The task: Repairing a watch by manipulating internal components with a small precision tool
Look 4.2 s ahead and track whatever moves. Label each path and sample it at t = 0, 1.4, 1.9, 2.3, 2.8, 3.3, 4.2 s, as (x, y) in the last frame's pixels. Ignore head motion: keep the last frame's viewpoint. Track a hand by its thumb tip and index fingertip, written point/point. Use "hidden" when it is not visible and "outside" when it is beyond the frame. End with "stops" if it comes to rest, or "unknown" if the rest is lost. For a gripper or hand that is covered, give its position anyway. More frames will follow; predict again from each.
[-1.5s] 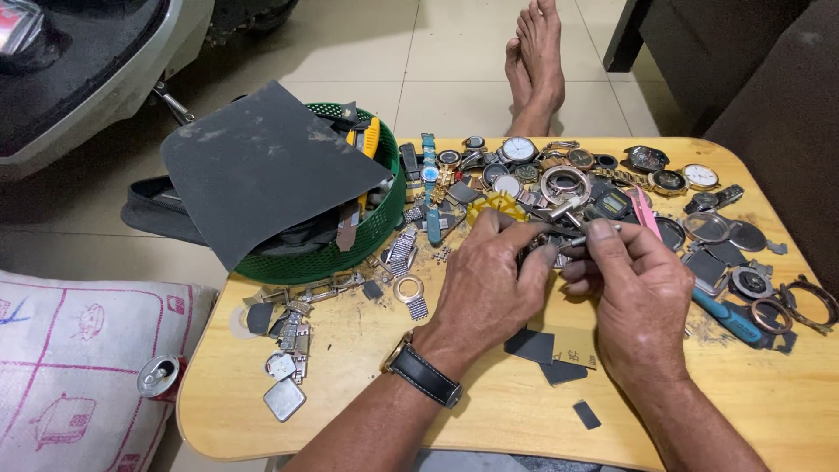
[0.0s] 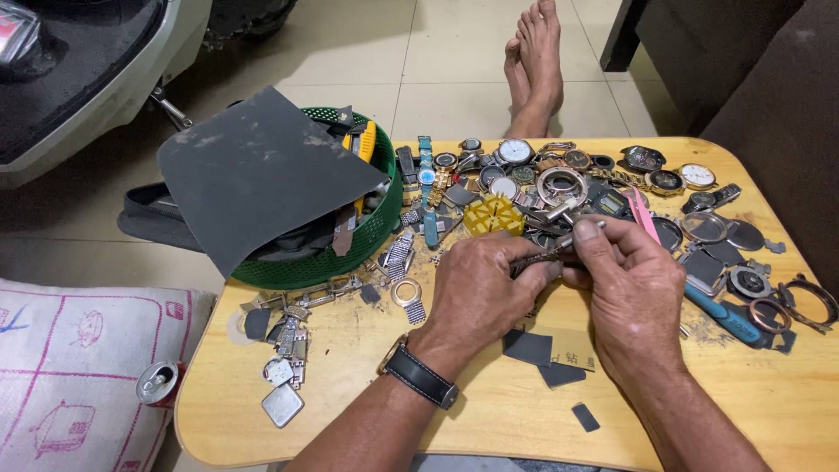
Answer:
right hand: (585, 233)/(579, 224) (585, 233)/(579, 225) (585, 234)/(579, 223) (587, 239)/(584, 226) (598, 233)/(590, 227) (590, 235)/(585, 227) (569, 241)/(577, 248)

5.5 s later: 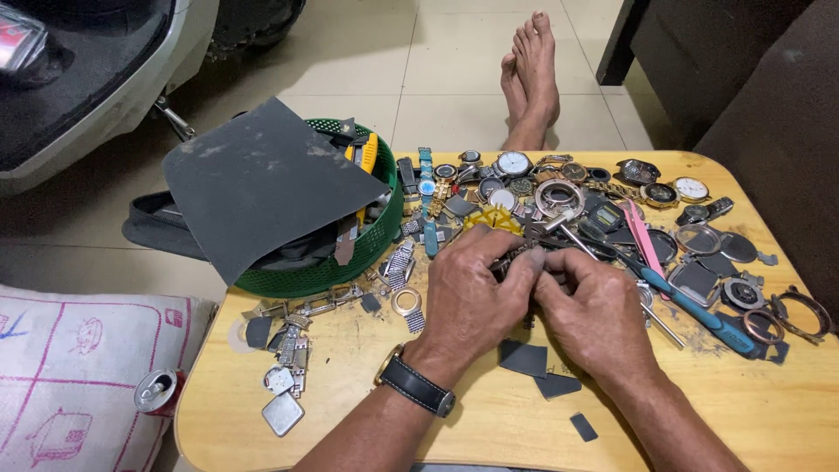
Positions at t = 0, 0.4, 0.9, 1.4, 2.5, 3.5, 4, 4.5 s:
silver square watch with metal bracelet: (519, 257) (526, 261) (540, 266) stops
left hand: (528, 256)/(527, 250) (514, 242)/(517, 243) (535, 281)/(533, 288) (523, 278)/(526, 271) (532, 280)/(528, 279) (541, 280)/(528, 281) stops
right hand: (535, 271)/(531, 273) (531, 295)/(533, 299) (558, 265)/(558, 253) (559, 258)/(559, 252) (569, 248)/(569, 240) (577, 251)/(577, 241) (571, 251)/(570, 244) (565, 256)/(566, 246)

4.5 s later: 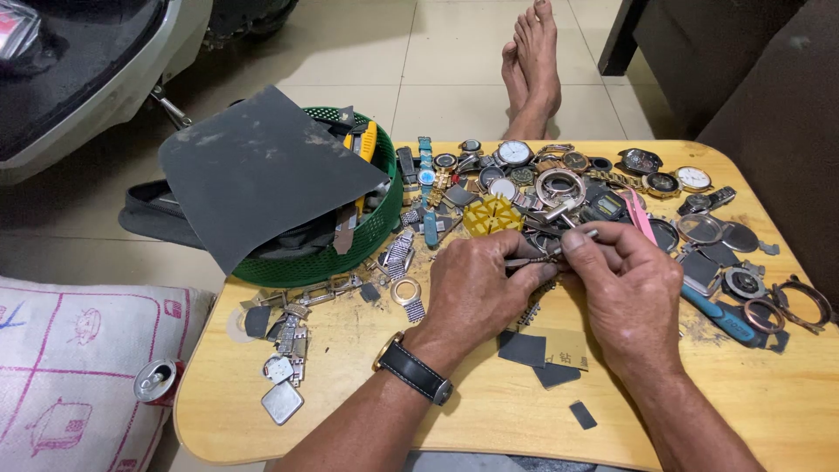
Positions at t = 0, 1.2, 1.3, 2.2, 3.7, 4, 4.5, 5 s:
thin metal precision tool: (558, 249) hidden hidden hidden (568, 240) (565, 244) (578, 240) (587, 243)
left hand: (546, 270)/(532, 270) (541, 266)/(543, 257) (537, 248)/(537, 245) (541, 234)/(531, 246) (529, 265)/(532, 250) (533, 266)/(536, 258) (526, 256)/(536, 240) (532, 263)/(524, 245)
right hand: (571, 244)/(573, 235) (564, 237)/(558, 240) (570, 246)/(559, 229) (535, 272)/(530, 266) (578, 239)/(577, 225) (577, 238)/(577, 227) (591, 232)/(593, 229) (599, 236)/(598, 234)

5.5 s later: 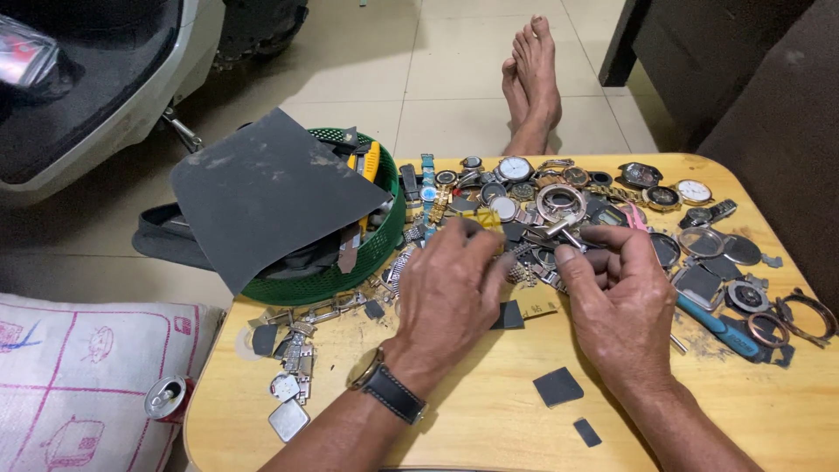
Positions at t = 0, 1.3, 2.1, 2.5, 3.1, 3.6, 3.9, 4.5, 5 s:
silver square watch with metal bracelet: hidden hidden (441, 251) (441, 251) (445, 252) (441, 248) (524, 290) (525, 277) (530, 283)
dark angular sandpaper piece: (558, 387) (532, 301) (557, 287) (537, 261) (549, 267) (565, 254) (519, 257) (527, 256) (533, 255)
tan printed sandpaper piece: (539, 304) (505, 282) (505, 282) (505, 282) (505, 282) (505, 282) hidden hidden hidden
left hand: (511, 265)/(502, 250) (492, 270)/(486, 247) (496, 251)/(500, 237) (518, 276)/(538, 254) (459, 256)/(432, 221) (464, 237)/(454, 206) (504, 271)/(510, 222) (509, 269)/(524, 270) (514, 274)/(531, 278)
right hand: (571, 258)/(594, 234) (523, 315)/(554, 297) (569, 280)/(575, 260) (540, 281)/(546, 267) (561, 269)/(575, 258) (574, 261)/(594, 245) (530, 259)/(534, 249) (529, 259)/(542, 238) (542, 254)/(556, 233)

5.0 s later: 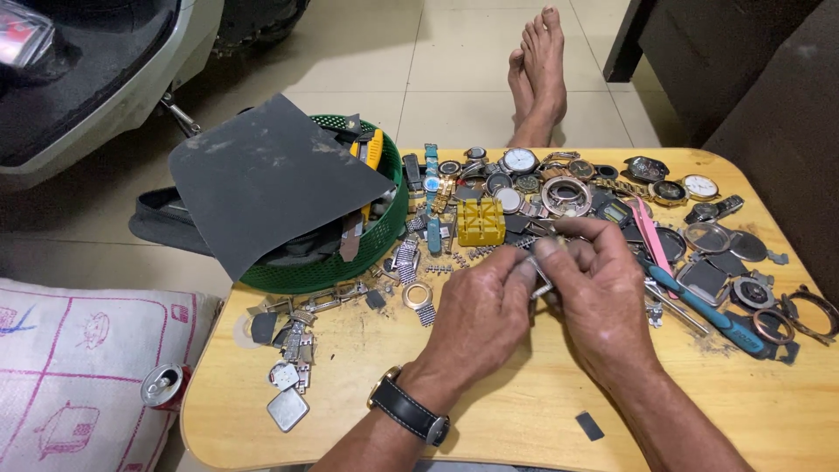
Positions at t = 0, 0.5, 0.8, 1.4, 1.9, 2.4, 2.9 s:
silver square watch with metal bracelet: (537, 273) (536, 274) (534, 272) (534, 268) (541, 274) (536, 263) (528, 257)
right hand: (547, 245)/(562, 224) (543, 245)/(553, 221) (551, 247)/(562, 219) (556, 244)/(578, 221) (556, 240)/(580, 222) (555, 246)/(580, 219) (545, 260)/(572, 221)

